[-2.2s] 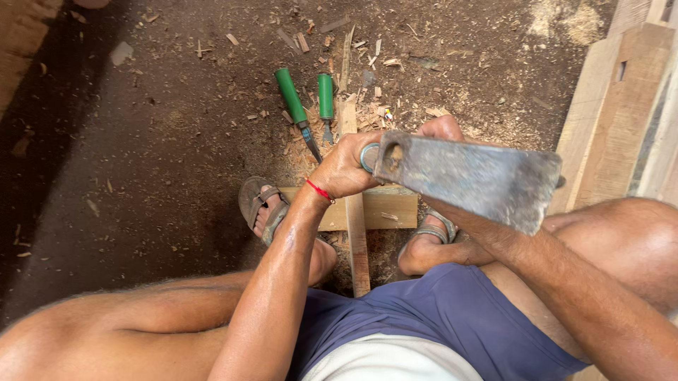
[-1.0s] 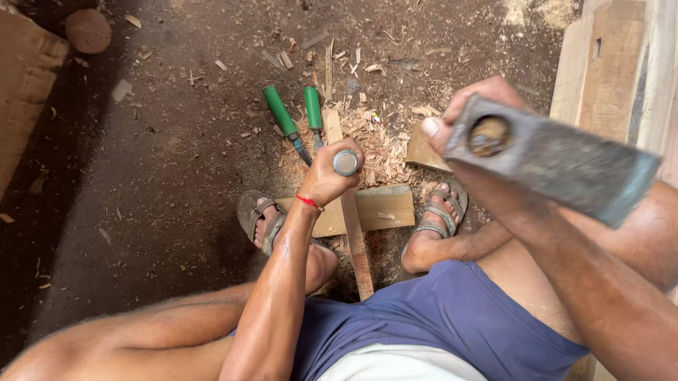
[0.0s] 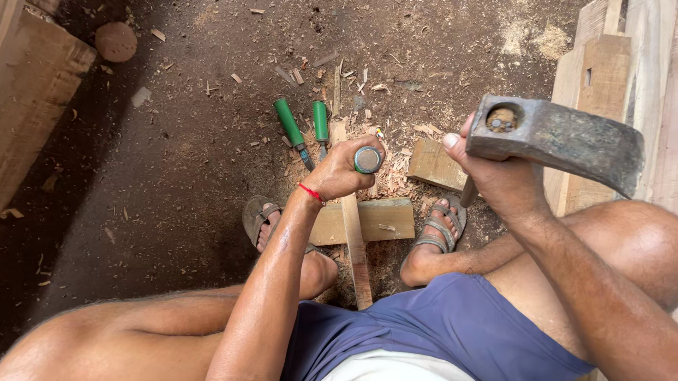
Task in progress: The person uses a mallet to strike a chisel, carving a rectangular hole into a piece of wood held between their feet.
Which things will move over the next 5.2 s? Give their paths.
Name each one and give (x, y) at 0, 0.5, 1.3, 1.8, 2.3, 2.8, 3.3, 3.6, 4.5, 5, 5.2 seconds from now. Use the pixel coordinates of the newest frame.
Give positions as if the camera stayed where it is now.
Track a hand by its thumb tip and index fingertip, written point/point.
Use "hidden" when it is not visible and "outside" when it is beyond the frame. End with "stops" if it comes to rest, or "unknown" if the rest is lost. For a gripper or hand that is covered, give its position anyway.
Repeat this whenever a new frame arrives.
steel adze hammer with wooden handle: (540, 138) (417, 183) (471, 191) (498, 151) (498, 151) (487, 168) (484, 168) (483, 172) (394, 174) (408, 186) (383, 185)
green-handled wide chisel with metal cap: (367, 161) (359, 168) (371, 172) (310, 166) (327, 177) (332, 179) (334, 178) (334, 179) (327, 178) hidden hidden
left hand: (369, 181)/(380, 162) (385, 185)/(382, 171) (382, 189)/(390, 169) (345, 170)/(315, 144) (348, 185)/(345, 173) (350, 186)/(347, 176) (352, 187)/(349, 176) (353, 188)/(351, 177) (366, 185)/(359, 163) (366, 184)/(360, 166) (369, 179)/(365, 169)
right hand: (449, 143)/(464, 132) (401, 180)/(404, 158) (398, 167)/(413, 157) (449, 148)/(460, 139) (437, 157)/(446, 154) (428, 174)/(434, 163) (424, 175)/(431, 164) (424, 178)/(430, 168) (394, 175)/(391, 157) (382, 173)/(395, 169) (393, 175)/(393, 169)

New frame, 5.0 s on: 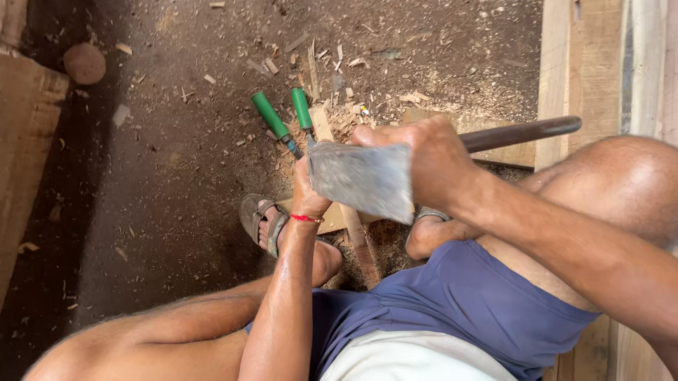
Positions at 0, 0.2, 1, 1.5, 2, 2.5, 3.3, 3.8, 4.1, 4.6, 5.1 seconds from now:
steel adze hammer with wooden handle: (387, 171) (363, 174) (367, 178) (384, 160) (472, 113) (476, 92) (439, 124) (365, 178) (377, 180) (357, 172) (351, 183)
green-handled wide chisel with metal cap: hidden hidden hidden (332, 176) (285, 170) (313, 182) (317, 181) (315, 173) (321, 166) stops
left hand: (353, 174)/(344, 157) (355, 169)/(349, 160) (354, 172)/(352, 162) (351, 178)/(348, 156) (313, 163)/(302, 159) (335, 190)/(329, 179) (338, 189)/(333, 178) (352, 176)/(339, 164) (352, 172)/(339, 163) (352, 163)/(345, 158) (355, 167)/(346, 159)
right hand: (359, 163)/(371, 156) (372, 162)/(370, 157) (361, 168)/(363, 156) (372, 153)/(369, 138) (397, 153)/(401, 129) (405, 141)/(413, 122) (392, 165)/(394, 137) (361, 166)/(353, 150) (349, 161)/(351, 156) (346, 160)/(352, 153) (352, 172)/(354, 162)

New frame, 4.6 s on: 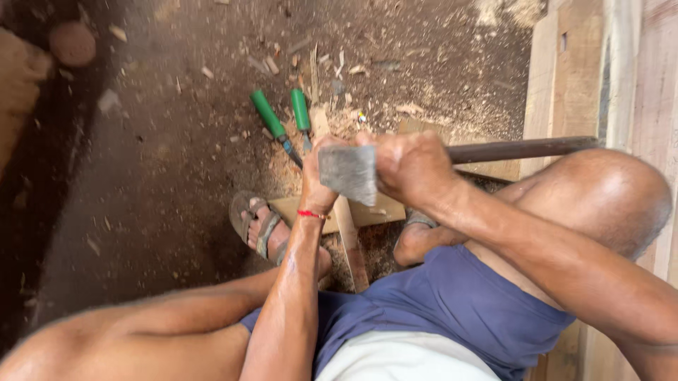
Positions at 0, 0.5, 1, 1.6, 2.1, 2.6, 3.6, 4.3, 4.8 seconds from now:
steel adze hammer with wooden handle: (371, 169) (363, 179) (468, 180) (495, 128) (484, 129) (463, 138) (388, 146) (402, 154) (418, 129)
green-handled wide chisel with metal cap: (332, 160) (331, 160) (337, 167) (309, 141) (317, 144) (327, 152) (327, 155) (334, 157) (337, 155)
left hand: (361, 161)/(354, 156) (362, 166)/(354, 158) (357, 167)/(355, 155) (334, 152)/(327, 137) (340, 155)/(334, 141) (349, 160)/(343, 148) (360, 156)/(352, 143) (370, 164)/(358, 135) (355, 161)/(356, 141)
right hand: (360, 156)/(367, 150) (364, 168)/(369, 159) (393, 187)/(396, 144) (402, 142)/(423, 112) (399, 155)/(410, 116) (391, 161)/(389, 124) (369, 155)/(367, 121) (375, 154)/(384, 145) (371, 138)/(375, 118)

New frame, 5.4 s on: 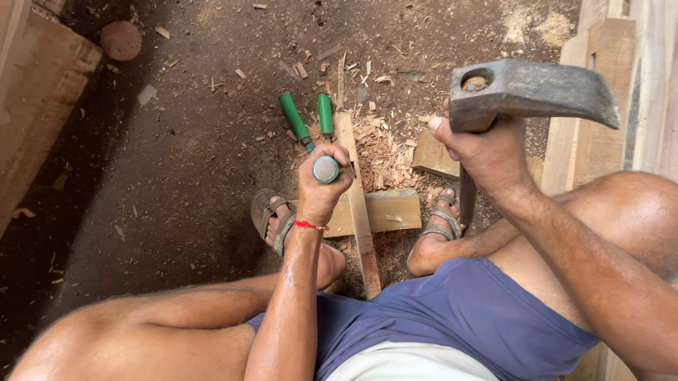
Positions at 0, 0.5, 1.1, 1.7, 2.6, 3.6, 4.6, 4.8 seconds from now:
steel adze hammer with wooden handle: (509, 101) (496, 112) (393, 173) (388, 174) (438, 160) (494, 111) (385, 157) (410, 163)
green-handled wide chisel with metal cap: (327, 169) (332, 173) (342, 167) (348, 167) (357, 166) (335, 158) hidden hidden
left hand: (352, 173)/(345, 162) (355, 182)/(349, 170) (375, 167)/(362, 157) (371, 160)/(365, 158) (377, 172)/(373, 148) (356, 168)/(351, 154) (374, 168)/(368, 156) (370, 165)/(363, 153)
right hand: (433, 124)/(442, 117) (418, 146)/(434, 126) (371, 170)/(371, 142) (366, 162)/(374, 146) (387, 161)/(394, 130) (419, 139)/(433, 129) (367, 160)/(371, 147) (371, 164)/(371, 154)

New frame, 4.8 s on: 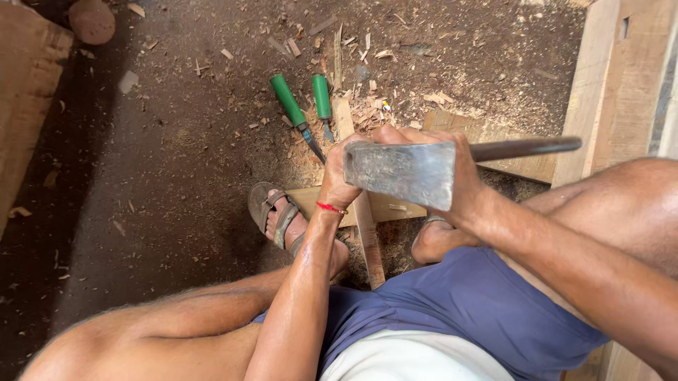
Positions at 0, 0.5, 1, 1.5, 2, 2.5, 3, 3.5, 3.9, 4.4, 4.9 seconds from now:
steel adze hammer with wooden handle: (418, 169) (512, 124) (527, 131) (530, 150) (525, 143) (522, 123) (518, 121) (523, 121) (531, 107) (451, 175) (418, 185)
green-handled wide chisel with metal cap: hidden (359, 168) (385, 112) (392, 120) stops
green-handled long narrow chisel: (298, 117) (298, 117) (298, 117) (314, 137) (298, 125) (359, 134) (354, 150) (336, 161) (360, 176) (346, 181) (323, 174)
left hand: (377, 169)/(369, 157) (378, 169)/(370, 163) (404, 100)/(385, 72) (319, 130)/(299, 126) (306, 121)/(288, 115) (371, 140)/(365, 131) (374, 143)/(363, 138) (358, 158)/(346, 152) (378, 175)/(372, 166) (392, 186)/(393, 158) (391, 186)/(385, 160)
right hand: (378, 171)/(379, 161) (431, 121)/(450, 109) (481, 115)/(488, 118) (484, 129)/(489, 132) (478, 125)/(483, 128) (473, 112)/(481, 114) (467, 113)/(473, 114) (470, 113)/(477, 113) (456, 104)/(474, 114) (379, 177)/(386, 170) (387, 176)/(399, 171)

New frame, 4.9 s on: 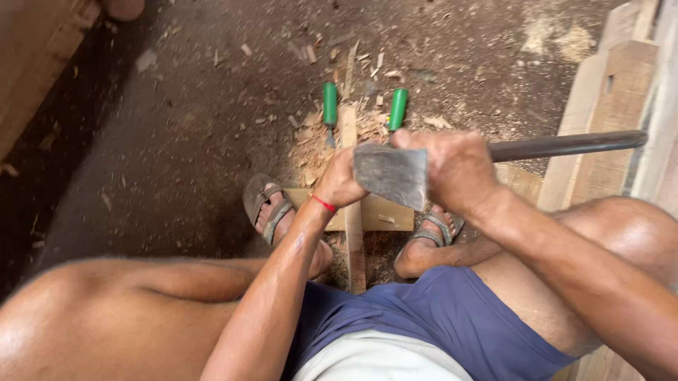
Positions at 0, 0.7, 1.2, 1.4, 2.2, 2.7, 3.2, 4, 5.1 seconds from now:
steel adze hammer with wooden handle: (418, 169) (538, 86) (503, 78) (484, 100) (414, 162) (412, 150) (491, 104) (452, 166) (582, 68)
green-handled long narrow chisel: (334, 150) (305, 143) (318, 140) (344, 147) hidden hidden (334, 142) (360, 154) (320, 136)
left hand: (389, 177)/(386, 152) (333, 129)/(317, 128) (350, 138)/(337, 137) (371, 148)/(359, 144) (384, 163)/(376, 151) (383, 158)/(376, 146) (370, 140)/(354, 140) (388, 174)/(388, 148) (350, 140)/(322, 110)
right hand: (391, 157)/(402, 154) (447, 109)/(461, 98) (423, 104)/(440, 85) (400, 130)/(412, 104) (386, 152)/(390, 139) (392, 148)/(391, 136) (416, 147)/(427, 120) (405, 162)/(406, 139) (501, 92)/(519, 73)

